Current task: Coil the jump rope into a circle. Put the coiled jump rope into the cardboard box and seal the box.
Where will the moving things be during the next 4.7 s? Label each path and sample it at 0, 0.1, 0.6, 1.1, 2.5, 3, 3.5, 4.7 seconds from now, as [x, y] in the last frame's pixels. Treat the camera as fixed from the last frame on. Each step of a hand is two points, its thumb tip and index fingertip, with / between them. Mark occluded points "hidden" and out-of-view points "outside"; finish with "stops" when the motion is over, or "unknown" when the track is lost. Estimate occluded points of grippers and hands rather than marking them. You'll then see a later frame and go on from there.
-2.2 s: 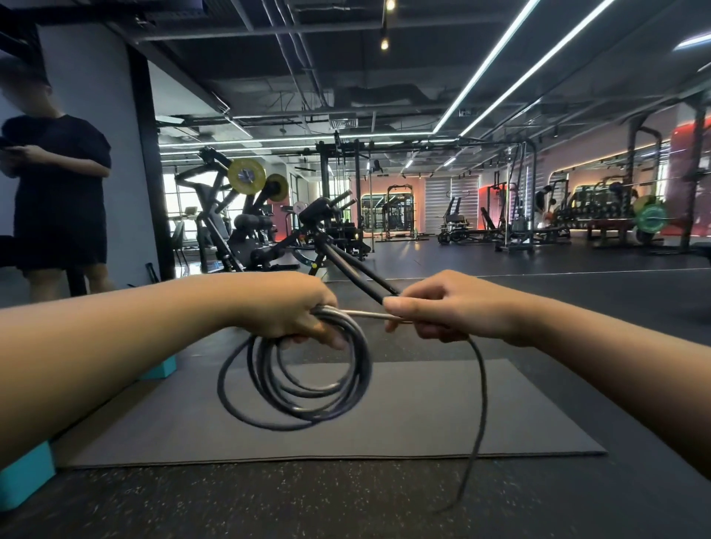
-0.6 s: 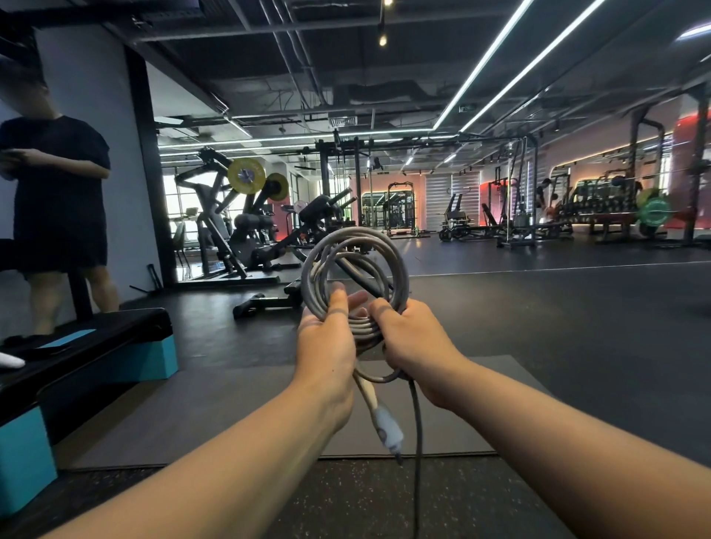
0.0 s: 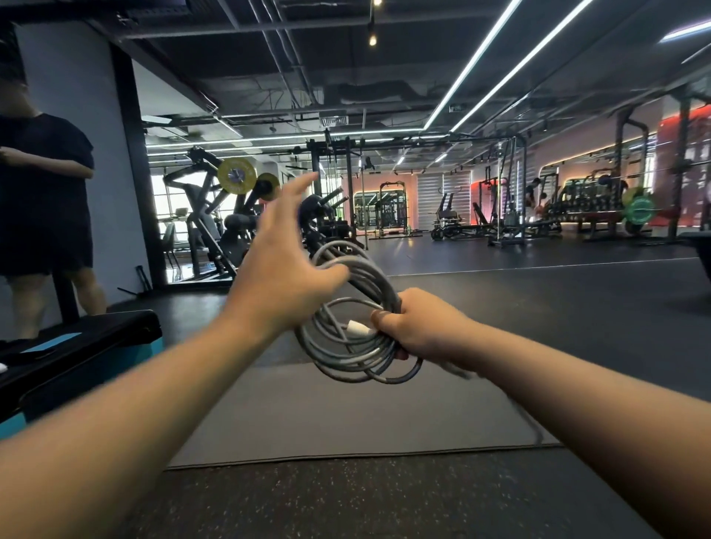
gray jump rope: [353, 318] [345, 341] [341, 388] [345, 373] [347, 294] [342, 316] [296, 371] [282, 381]
left hand: [358, 275]/[342, 187] [369, 297]/[393, 222] [367, 384]/[350, 372] [375, 368]/[347, 356] [352, 276]/[345, 286] [333, 297]/[326, 300] [274, 352]/[265, 345] [253, 356]/[260, 369]
right hand: [369, 315]/[391, 342] [363, 321]/[394, 339] [349, 350]/[371, 351] [360, 346]/[366, 340] [351, 279]/[341, 289] [360, 296]/[360, 320] [307, 352]/[295, 354] [297, 350]/[292, 351]

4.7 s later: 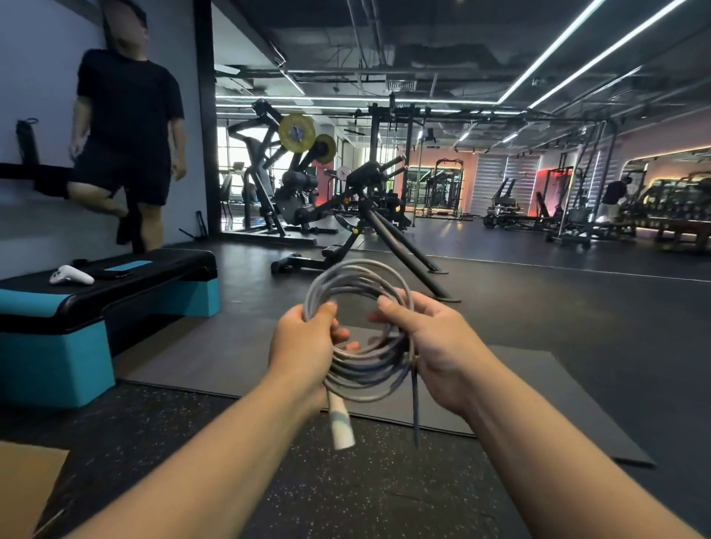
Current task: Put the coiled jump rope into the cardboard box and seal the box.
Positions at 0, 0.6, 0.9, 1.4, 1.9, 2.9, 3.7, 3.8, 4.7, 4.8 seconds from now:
gray jump rope: [359, 330] [138, 293] outside outside outside outside outside outside outside hidden
brown cardboard box: [24, 495] [24, 495] [24, 495] [24, 495] [24, 495] [24, 495] outside outside outside outside
left hand: [332, 300]/[338, 314] [120, 283]/[127, 298] outside outside outside outside unknown
right hand: [380, 302]/[374, 302] [191, 283]/[179, 279] outside outside outside outside outside outside outside outside

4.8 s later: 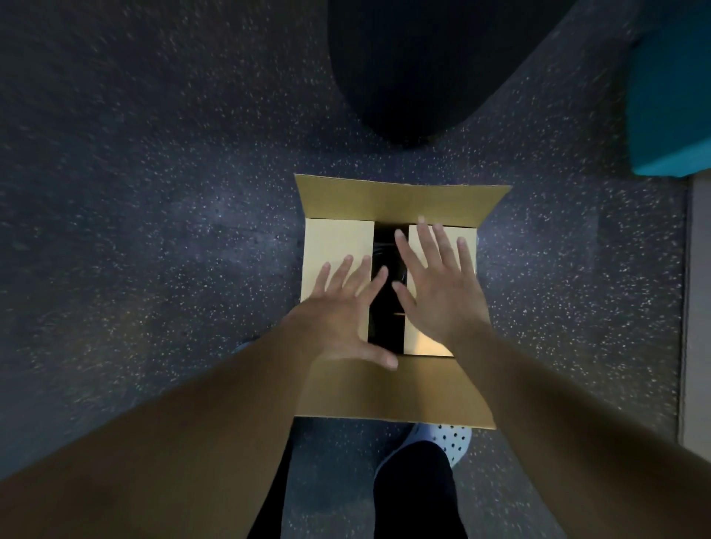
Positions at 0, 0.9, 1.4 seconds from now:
left hand: [399, 362]/[385, 263] [368, 311]/[372, 263] [360, 306]/[372, 267]
right hand: [398, 279]/[405, 229] [394, 304]/[394, 270] [393, 307]/[390, 269]

